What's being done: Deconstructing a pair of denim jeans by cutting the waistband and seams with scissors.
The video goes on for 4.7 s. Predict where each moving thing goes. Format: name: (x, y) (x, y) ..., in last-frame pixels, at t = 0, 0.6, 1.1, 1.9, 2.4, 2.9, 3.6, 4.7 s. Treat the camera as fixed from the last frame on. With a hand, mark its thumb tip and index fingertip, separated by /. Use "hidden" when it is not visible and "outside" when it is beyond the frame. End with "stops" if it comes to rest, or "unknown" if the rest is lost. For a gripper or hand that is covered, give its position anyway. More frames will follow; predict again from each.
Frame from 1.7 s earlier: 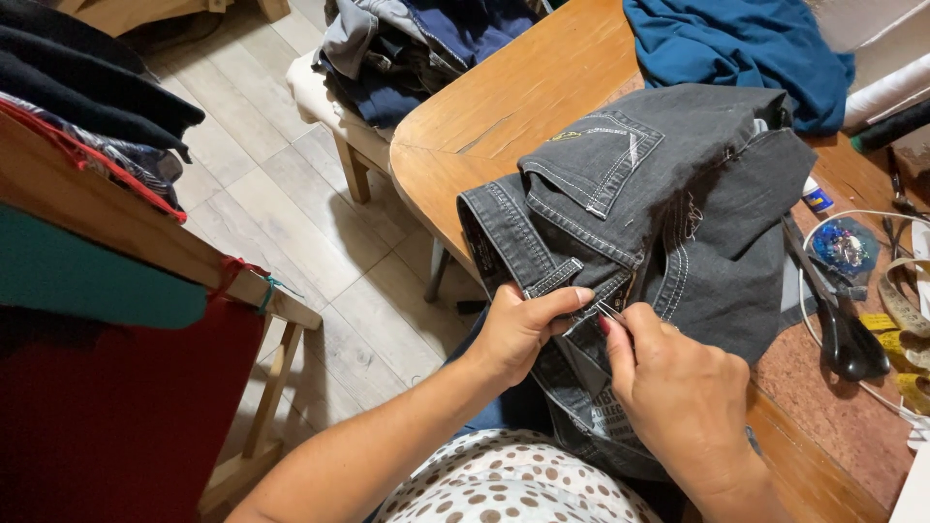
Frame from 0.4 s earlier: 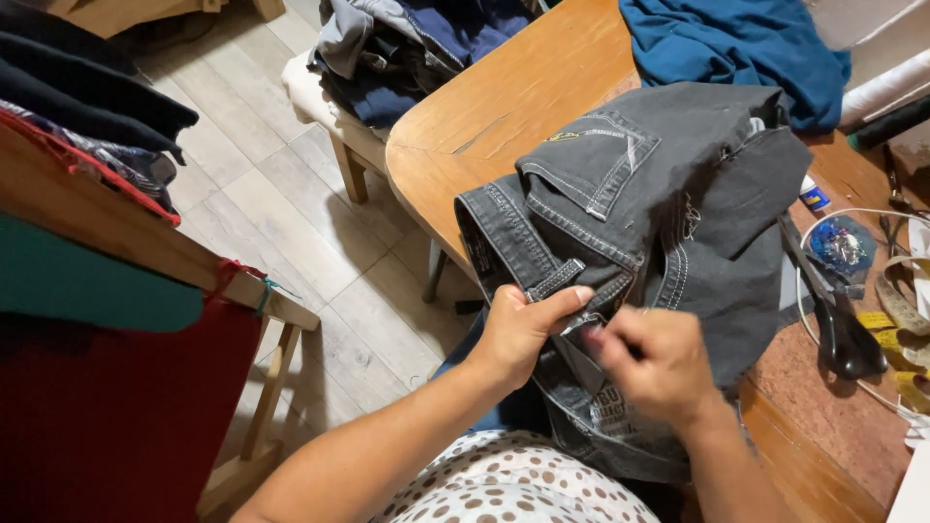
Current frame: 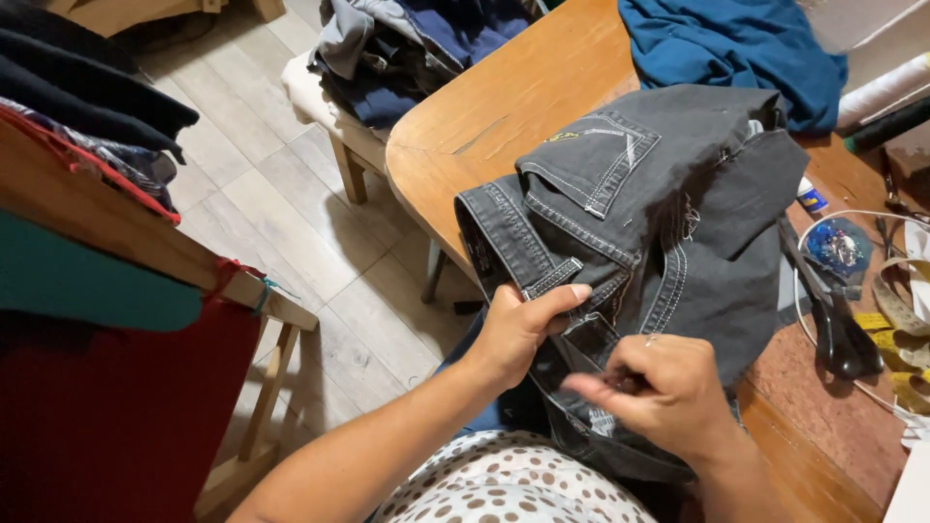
small metal thread snips: (622, 379) (666, 305) (635, 272) (625, 264) (629, 271) (652, 261) (632, 273) (627, 268)
left hand: (587, 291)/(534, 308) (617, 267)/(612, 261) (596, 256)/(590, 253) (600, 259)/(589, 252) (613, 256)/(599, 258) (609, 247)/(598, 253) (605, 253)/(595, 251) (608, 255)/(589, 252)
right hand: (573, 391)/(623, 388) (668, 322)/(664, 322) (638, 289)/(652, 294) (626, 277)/(637, 284) (626, 278)/(627, 292) (655, 269)/(650, 280) (634, 289)/(653, 298) (631, 274)/(623, 292)

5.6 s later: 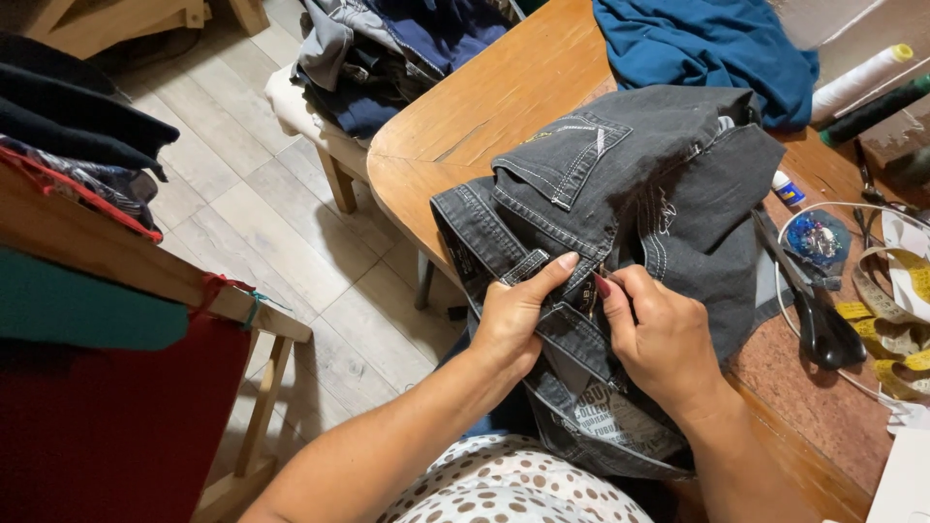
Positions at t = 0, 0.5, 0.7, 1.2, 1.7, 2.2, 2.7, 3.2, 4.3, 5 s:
small metal thread snips: (606, 275) (605, 277) (603, 278) (598, 269) (613, 276) (592, 287) (590, 279) (597, 285) (588, 362) (622, 292)
right hand: (606, 283)/(607, 292) (603, 286)/(612, 291) (603, 287)/(607, 294) (598, 279)/(600, 287) (610, 283)/(618, 292) (593, 297)/(607, 305) (589, 288)/(607, 301) (585, 282)/(602, 315) (567, 354)/(578, 358) (619, 303)/(651, 324)

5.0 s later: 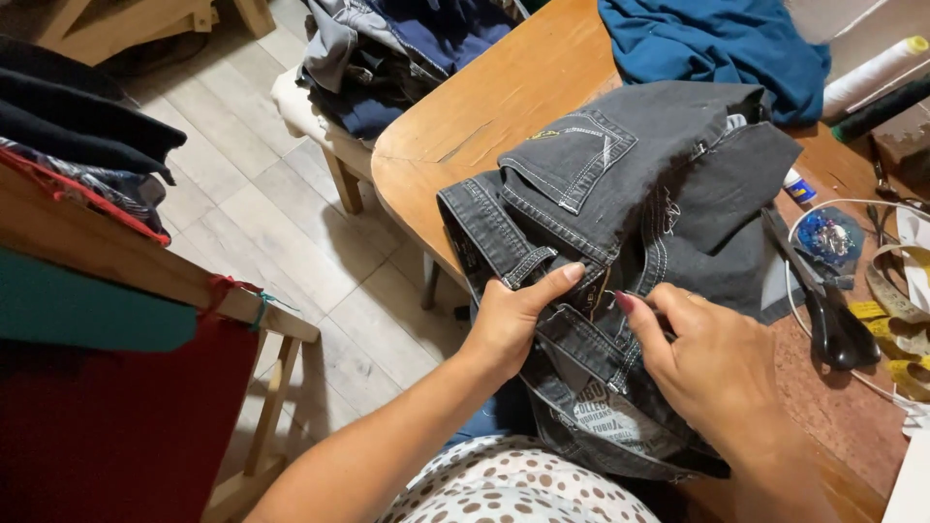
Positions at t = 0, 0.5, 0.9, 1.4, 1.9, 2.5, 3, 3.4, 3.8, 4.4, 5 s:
small metal thread snips: (628, 296) (618, 290) (602, 288) (603, 287) (604, 286) (602, 286) (595, 284) (612, 287) (603, 286) (607, 282) (602, 295)
right hand: (625, 307)/(658, 329) (613, 310)/(636, 306) (603, 306)/(630, 309) (604, 305)/(630, 310) (604, 302)/(630, 308) (603, 303)/(629, 309) (601, 298)/(616, 304) (601, 294)/(604, 307) (607, 294)/(628, 309) (594, 290)/(609, 311) (604, 311)/(622, 308)

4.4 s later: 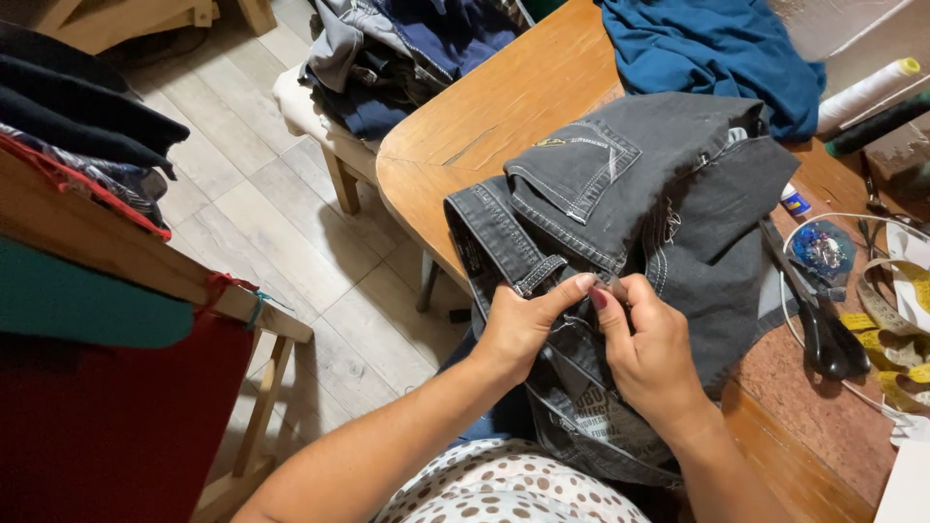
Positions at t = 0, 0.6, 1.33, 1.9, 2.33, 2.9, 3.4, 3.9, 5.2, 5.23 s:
small metal thread snips: (610, 288) (605, 301) (607, 299) (604, 313) (612, 300) (624, 336) (617, 301) (618, 328) (610, 351) (613, 360)
right hand: (598, 296)/(612, 316) (607, 316)/(625, 314) (609, 315)/(632, 323) (594, 319)/(612, 325) (594, 303)/(626, 312) (585, 371)/(634, 344) (589, 310)/(629, 309) (593, 321)/(625, 338) (583, 341)/(606, 350) (582, 347)/(607, 354)

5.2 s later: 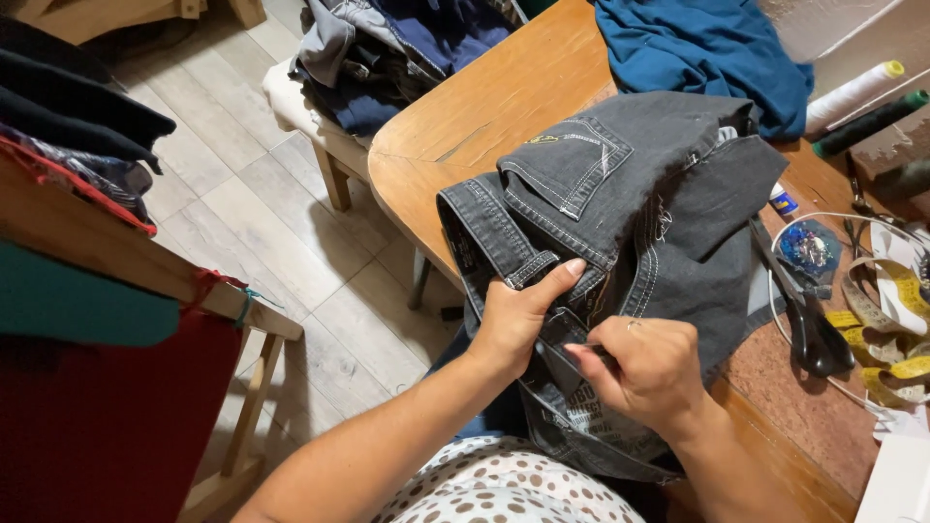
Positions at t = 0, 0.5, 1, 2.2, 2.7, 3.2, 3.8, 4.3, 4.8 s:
small metal thread snips: (603, 353) (609, 297) (639, 289) (614, 279) (610, 278) (606, 277) (608, 281) (605, 280) (592, 297)
right hand: (572, 340)/(596, 348) (583, 302)/(612, 310) (618, 287)/(641, 302) (599, 273)/(632, 302) (637, 284)/(673, 302) (612, 295)/(630, 301) (610, 298)/(633, 302) (608, 295)/(624, 299) (592, 305)/(600, 310)

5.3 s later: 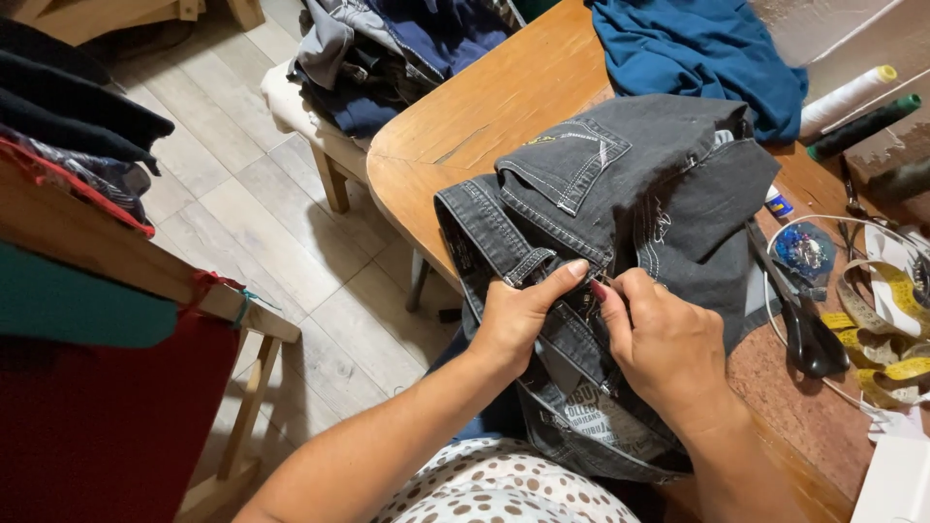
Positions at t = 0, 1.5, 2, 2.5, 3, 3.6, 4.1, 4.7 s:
dark gray denim jeans: (613, 251) (618, 264) (624, 271) (648, 279) (721, 318) (681, 312) (686, 299) (680, 303)
small metal thread snips: (606, 282) (632, 338) (674, 357) (776, 357) (878, 397) hidden hidden hidden
left hand: (594, 270)/(576, 257) (563, 255)/(564, 253) (529, 242)/(543, 241) (557, 260)/(584, 264) (636, 425)/(606, 444) (638, 215)/(597, 216) (585, 155)/(548, 166) (646, 306)/(657, 238)
right hand: (601, 293)/(620, 297) (598, 366)/(648, 357) (639, 373)/(670, 377) (731, 338)/(746, 342) (831, 389)/(854, 398) (772, 264)/(792, 263) (870, 263)/(889, 277) (809, 323)/(812, 317)

